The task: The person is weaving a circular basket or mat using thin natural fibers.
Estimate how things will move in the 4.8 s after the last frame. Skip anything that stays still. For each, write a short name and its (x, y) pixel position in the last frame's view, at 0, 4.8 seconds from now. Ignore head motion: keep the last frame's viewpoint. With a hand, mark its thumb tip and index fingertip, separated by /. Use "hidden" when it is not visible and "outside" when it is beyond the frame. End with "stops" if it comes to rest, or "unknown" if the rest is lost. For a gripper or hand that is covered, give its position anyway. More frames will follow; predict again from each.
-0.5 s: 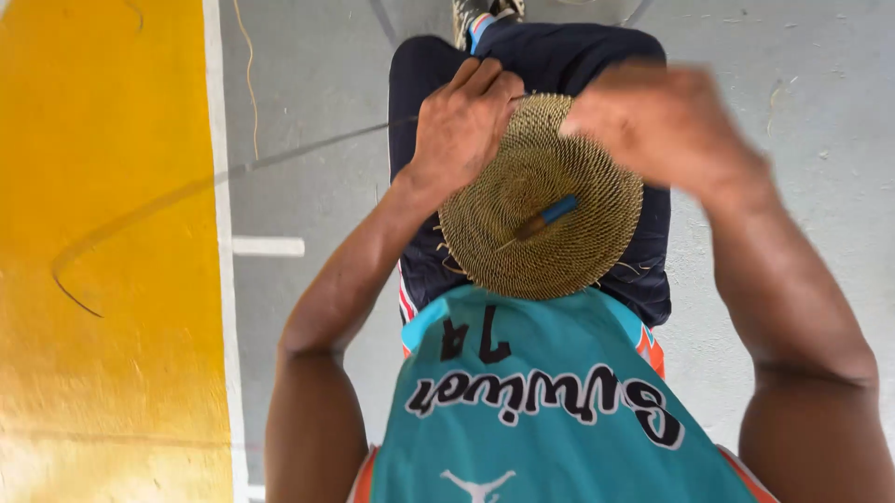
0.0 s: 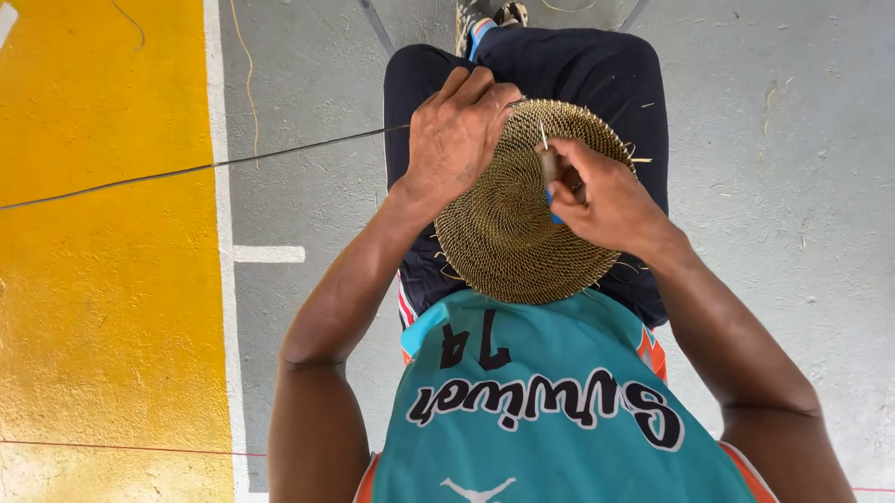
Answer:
blue-handled awl: (550, 175) (500, 157)
long dark fiber strand: (210, 165) (195, 140)
left hand: (512, 109)/(509, 96) (469, 70)/(455, 39)

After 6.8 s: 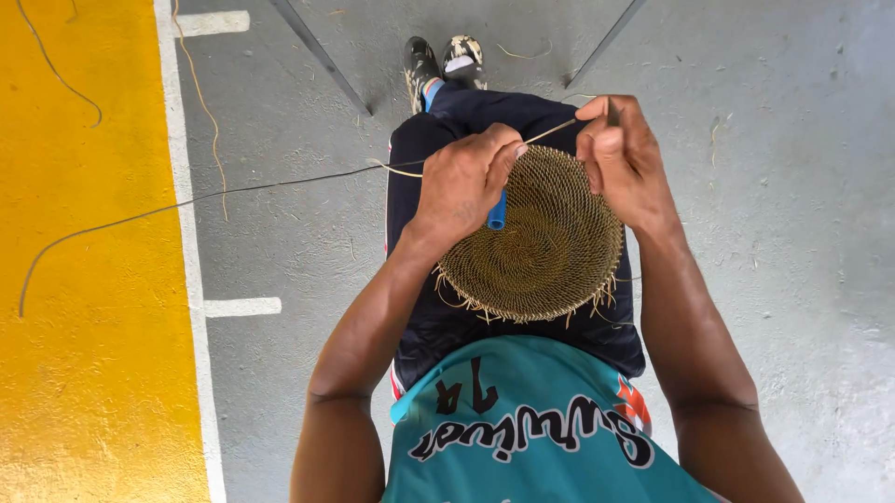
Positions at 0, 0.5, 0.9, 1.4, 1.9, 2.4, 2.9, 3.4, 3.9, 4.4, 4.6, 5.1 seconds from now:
small wooden-handled knife: (613, 117) (548, 135) (550, 130) (545, 141) (551, 142) (548, 148) (547, 169) (549, 175) (556, 173) (603, 144) (544, 172) (575, 192)
pale fiber strand: (529, 141) (418, 168) (417, 173) (411, 174) (407, 178) (397, 179) (408, 198) (416, 198) (420, 191) (503, 175) (532, 158) (428, 184)
left hand: (525, 154)/(520, 151) (522, 147)/(515, 141) (525, 156)/(517, 151) (524, 155)/(515, 151) (512, 156)/(506, 150) (494, 150)/(489, 143) (530, 170)/(531, 178) (531, 181)/(535, 191) (524, 184)/(525, 197) (490, 187)/(491, 199) (514, 176)/(518, 185) (538, 174)/(535, 172)
right hand: (589, 129)/(581, 133) (556, 139)/(551, 119) (560, 133)/(561, 119) (553, 144)/(554, 121) (559, 145)/(556, 125) (560, 151)/(546, 129) (557, 168)/(554, 142) (558, 177)/(562, 155) (567, 173)/(566, 158) (598, 155)/(590, 146) (563, 168)/(557, 143) (568, 169)/(558, 165)

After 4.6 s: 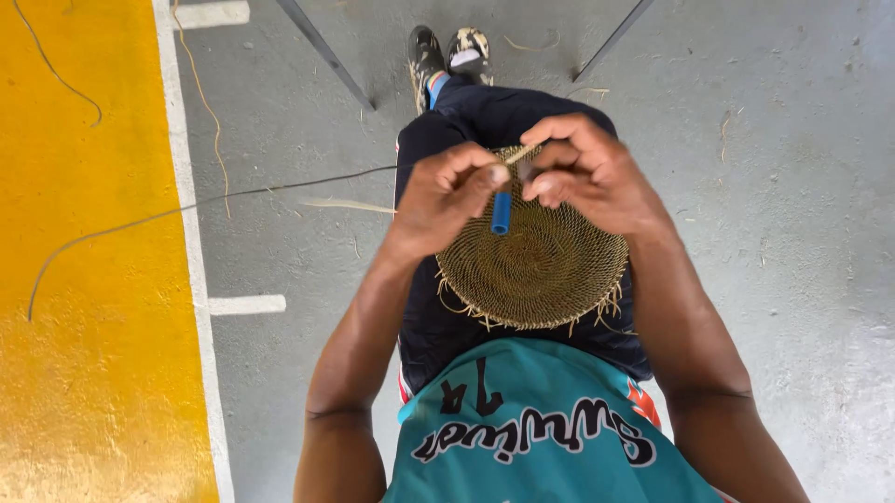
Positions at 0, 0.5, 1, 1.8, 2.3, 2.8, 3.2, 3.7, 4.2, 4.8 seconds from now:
round woven basket: (531, 242) (531, 242) (531, 242) (531, 242) (522, 247) (518, 240) (521, 235) (529, 242) (515, 229) (511, 228)
blue-handled awl: (501, 207) (501, 207) (501, 207) (501, 207) (501, 207) (501, 207) (501, 207) (501, 207) (501, 207) (504, 230)
small wooden-handled knife: (527, 170) (559, 190) (547, 147) (568, 166) hidden hidden hidden hidden hidden hidden
pale fiber strand: (515, 156) (411, 185) (381, 194) (368, 177) (378, 189) (372, 187) (395, 166) (535, 114) (651, 85) (625, 150)
long dark fiber strand: (210, 201) (210, 201) (210, 201) (210, 201) (147, 227) (146, 201) (197, 190) (265, 232) (264, 231) (265, 260)
left hand: (497, 175)/(502, 183) (520, 173)/(518, 170) (499, 167)/(494, 166) (465, 130)/(456, 132) (477, 143)/(470, 144) (476, 137)/(470, 137) (489, 139)/(473, 130) (496, 160)/(488, 145) (486, 141)/(480, 135) (481, 148)/(489, 130)
right hand: (547, 166)/(540, 140) (551, 167)/(541, 163) (551, 151)/(549, 123) (562, 135)/(554, 113) unknown

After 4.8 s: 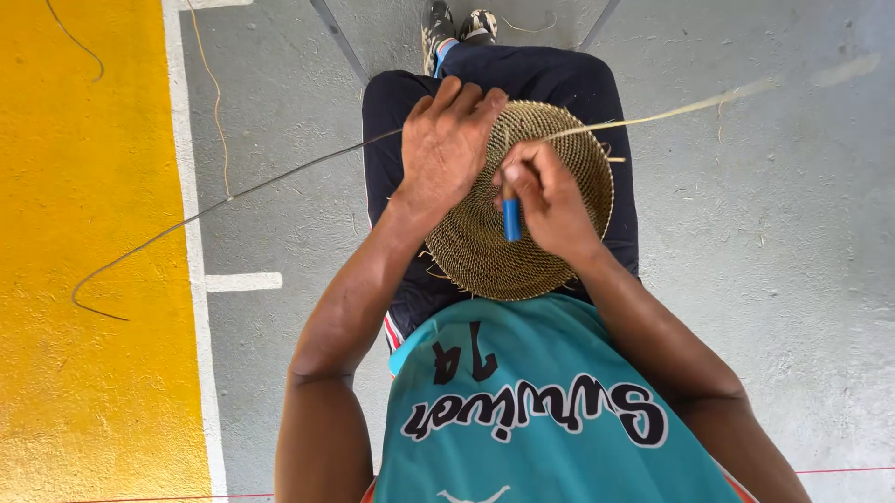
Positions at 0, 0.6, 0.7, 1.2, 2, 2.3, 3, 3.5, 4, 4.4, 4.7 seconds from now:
pale fiber strand: (643, 119) (568, 54) (652, 32) (571, 45) (583, 42) (592, 46) (579, 59) (525, 87) (594, 235) (576, 253) (564, 264)
long dark fiber strand: (224, 201) (208, 197) (219, 222) (211, 203) (215, 200) (211, 191) (191, 207) (195, 192) (185, 208) (186, 231) (188, 228)
left hand: (487, 118)/(496, 98) (492, 127)/(496, 108) (488, 130)/(497, 107) (494, 132)/(498, 115) (497, 135)/(504, 114) (494, 130)/(505, 109) (502, 121)/(500, 106) (485, 122)/(493, 104) (487, 125)/(491, 110) stops
right hand: (512, 169)/(509, 168) (534, 79)/(540, 73) (531, 83)/(537, 78) (527, 97)/(528, 99) (530, 101)/(532, 111) (530, 100)/(532, 109) (520, 124)/(534, 113) (504, 240)/(505, 243) (735, 417)/(750, 407) unknown

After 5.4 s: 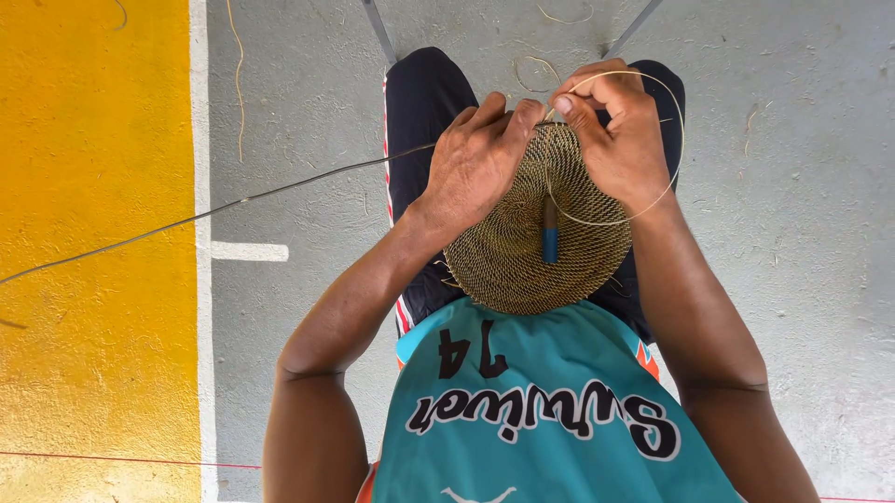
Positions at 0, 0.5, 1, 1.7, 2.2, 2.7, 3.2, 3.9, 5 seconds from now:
pale fiber strand: (681, 133) (623, 155) (656, 10) (689, 244) (765, 323) (681, 132) (679, 120) (627, 42) (559, 210)
long dark fiber strand: (221, 208) (219, 203) (211, 202) (213, 217) (213, 200) (214, 195) (218, 172) (218, 161) (213, 200)
left hand: (520, 134)/(533, 104) (517, 124)/(528, 109) (523, 126)/(519, 119) (517, 136)/(538, 107) (523, 121)/(538, 100) (531, 122)/(540, 99) (534, 127)/(539, 105) (532, 121)/(532, 110) (508, 113)/(523, 92)
right hand: (556, 101)/(561, 101) (556, 102)/(561, 90) (531, 140)/(538, 136) (888, 413)/(867, 395) outside/(882, 159) (566, 91)/(563, 94) (561, 95)/(556, 106) (559, 98)/(556, 106) (675, 291)/(640, 213)

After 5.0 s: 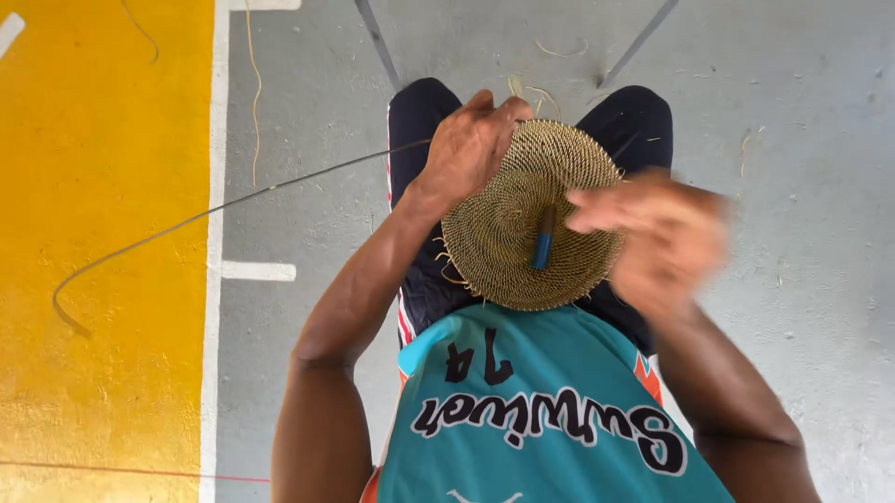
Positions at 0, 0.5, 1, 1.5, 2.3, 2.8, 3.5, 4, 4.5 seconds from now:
round woven basket: (533, 215) (535, 183) (541, 210) (541, 214) (551, 209) (551, 211) (542, 213) stops
pale fiber strand: (552, 198) (648, 256) (671, 150) (660, 160) (706, 134) (704, 143) (686, 60) (617, 123) (608, 114)
long dark fiber strand: (231, 203) (229, 159) (242, 157) (245, 144) (269, 57) (286, 223) (265, 200) (256, 177) (247, 120)
left hand: (508, 118)/(521, 98) (512, 91)/(522, 76) (535, 133)/(556, 90) (537, 142)/(549, 76) (551, 148)/(560, 93) (538, 144)/(521, 123) (544, 140)/(549, 119) (529, 137)/(541, 121) (542, 144)/(547, 126)
right hand: (665, 271)/(630, 199) (843, 262)/(814, 230) (577, 96)/(577, 88) (569, 107)/(567, 104) (597, 140)/(621, 141) (595, 139)/(618, 144) (553, 160)/(566, 150) (532, 221)/(544, 218) (565, 156)/(564, 157)

